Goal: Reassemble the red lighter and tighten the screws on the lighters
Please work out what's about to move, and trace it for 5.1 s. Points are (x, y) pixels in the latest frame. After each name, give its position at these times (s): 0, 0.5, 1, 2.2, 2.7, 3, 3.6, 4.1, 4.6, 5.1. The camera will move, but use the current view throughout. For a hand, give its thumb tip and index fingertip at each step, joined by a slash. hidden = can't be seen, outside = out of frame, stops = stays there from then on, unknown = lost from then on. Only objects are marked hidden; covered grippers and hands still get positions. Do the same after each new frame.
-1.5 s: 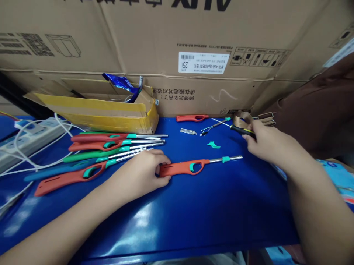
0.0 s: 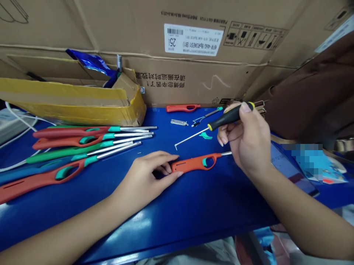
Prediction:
orange-red utility lighter: (206, 162) (202, 161) (202, 163) (202, 163) (200, 164) (200, 164) (199, 165) (199, 165) (197, 166) (195, 167)
black and yellow screwdriver: (217, 124) (209, 131) (207, 143) (205, 146) (199, 152) (198, 153) (195, 154) (196, 155) (188, 156) (162, 161)
tiny silver screw: (176, 148) (172, 160) (174, 171) (172, 172) (170, 171) (171, 172) (171, 173) (171, 172) (170, 173) hidden
left hand: (181, 172)/(182, 160) (176, 164)/(177, 166) (178, 174)/(181, 173) (181, 181)/(184, 159) (180, 180)/(185, 165) (180, 180)/(184, 165) (180, 180)/(185, 165) (180, 180)/(186, 165) (180, 181)/(186, 167) (178, 181)/(184, 168)
right hand: (241, 103)/(226, 113) (229, 111)/(218, 120) (227, 124)/(217, 126) (216, 136)/(210, 136) (206, 149)/(202, 145) (205, 150)/(201, 145) (202, 154)/(198, 148) (202, 156)/(199, 149) (193, 160)/(199, 122) (179, 157)/(163, 134)

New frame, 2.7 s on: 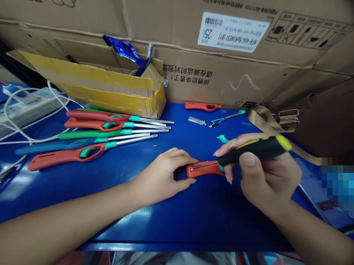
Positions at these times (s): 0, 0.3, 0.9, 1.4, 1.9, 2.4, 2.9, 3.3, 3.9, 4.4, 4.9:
orange-red utility lighter: (218, 168) (218, 168) (217, 168) (217, 168) (214, 169) (212, 170) (220, 169) (221, 169) (203, 172) (209, 172) (204, 171)
black and yellow screwdriver: (235, 156) (233, 157) (231, 158) (232, 158) (227, 158) (207, 154) (216, 153) (216, 155) (221, 166) (211, 157) (222, 163)
left hand: (195, 180)/(201, 165) (195, 180)/(201, 165) (194, 180)/(202, 166) (194, 180)/(202, 165) (194, 180)/(202, 167) (192, 181)/(200, 168) (194, 181)/(200, 167) (193, 183)/(202, 173) stops
right hand: (237, 154)/(233, 148) (234, 154)/(231, 148) (231, 158)/(228, 150) (230, 160)/(228, 152) (220, 163)/(238, 122) (206, 157)/(194, 129) (220, 154)/(213, 119) (225, 162)/(213, 120) (215, 167)/(210, 133) (219, 166)/(209, 125) (213, 166)/(207, 137)

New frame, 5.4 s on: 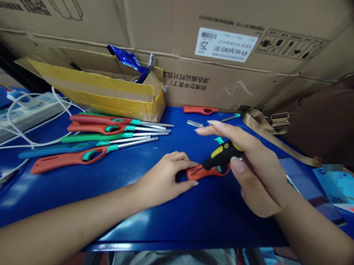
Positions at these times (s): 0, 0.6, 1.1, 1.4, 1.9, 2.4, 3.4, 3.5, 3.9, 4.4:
orange-red utility lighter: (218, 170) (202, 171) (218, 170) (211, 171) (205, 172) (215, 170) (218, 176) (220, 169) (203, 168) (204, 168)
black and yellow screwdriver: (216, 158) (218, 165) (210, 153) (211, 157) (217, 158) (213, 157) (209, 170) (211, 161) (247, 119) (240, 136)
left hand: (198, 183)/(200, 173) (197, 182)/(201, 171) (198, 183)/(201, 172) (198, 182)/(201, 172) (198, 182)/(199, 173) (198, 182)/(200, 173) (196, 178)/(198, 175) (195, 179)/(198, 173) (182, 183)/(186, 166) (188, 179)/(194, 166)
right hand: (225, 164)/(207, 133) (212, 171)/(207, 145) (217, 159)/(207, 127) (212, 167)/(202, 140) (209, 164)/(205, 137) (212, 166)/(204, 135) (200, 171)/(193, 161) (203, 168)/(198, 150) (252, 120)/(264, 114) (243, 140)/(240, 133)

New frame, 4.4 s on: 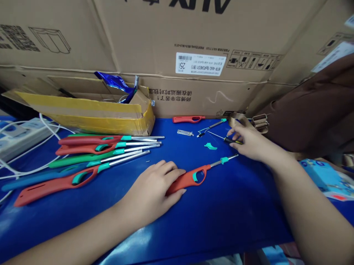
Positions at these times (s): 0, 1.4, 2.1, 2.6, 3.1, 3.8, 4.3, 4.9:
orange-red utility lighter: (196, 176) (183, 165) (184, 168) (184, 166) (158, 165) (114, 134) (115, 135) (115, 137)
left hand: (182, 189)/(186, 175) (180, 172)/(176, 176) (180, 175)/(177, 182) (181, 176)/(180, 171) (150, 169)/(162, 164) (127, 136)/(121, 136) (123, 134)/(124, 133) (143, 159)/(142, 142)
right hand: (231, 143)/(228, 137) (202, 162)/(198, 163) (202, 164)/(198, 167) (201, 164)/(199, 164) (195, 171)/(187, 163) (202, 162)/(192, 151) (199, 152)/(194, 145) (193, 123)/(193, 123)

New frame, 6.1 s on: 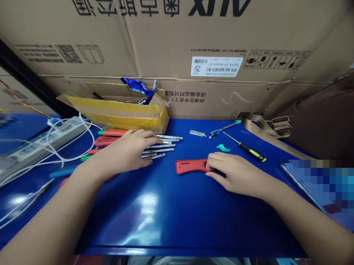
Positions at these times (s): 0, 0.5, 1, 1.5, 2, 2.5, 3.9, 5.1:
red lighter shell half: (198, 166) (199, 168) (204, 188) (202, 195) (204, 196) (205, 187) (196, 181) (196, 178)
metal lighter nozzle with wires and igniter: (226, 127) (226, 127) (226, 127) (226, 127) (226, 127) (228, 127) (216, 158) (219, 171)
left hand: (150, 158)/(161, 144) (183, 173)/(188, 152) (180, 172)/(191, 153) (188, 177)/(193, 164) (194, 204)/(200, 191) (196, 193)/(201, 184) (189, 169)/(192, 161) (193, 183)/(198, 176)
right hand: (209, 172)/(213, 175) (209, 166)/(212, 169) (213, 175)/(217, 181) (215, 154)/(217, 157) (238, 135)/(230, 125) (235, 125)/(231, 124) (220, 165)/(218, 164) (223, 175)/(220, 178)

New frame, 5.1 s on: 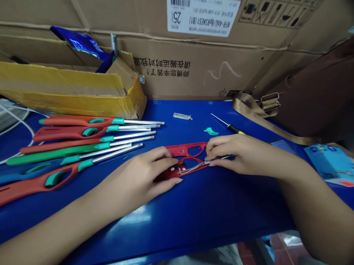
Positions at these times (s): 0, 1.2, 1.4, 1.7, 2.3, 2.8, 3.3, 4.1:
metal lighter nozzle with wires and igniter: (207, 162) (205, 164) (205, 164) (205, 171) (206, 172) (206, 171) (204, 165) (201, 169)
left hand: (176, 177)/(183, 167) (178, 179)/(182, 169) (177, 177)/(182, 169) (178, 179)/(183, 170) (177, 180)/(182, 172) (176, 179)/(183, 170) (175, 176)/(181, 169) (172, 170)/(176, 167)
right hand: (211, 164)/(207, 167) (210, 161)/(216, 167) (211, 163)/(217, 172) (207, 169)/(214, 175) (207, 169)/(204, 171) (208, 167)/(209, 169) (205, 163)/(200, 165) (200, 175)/(200, 177)

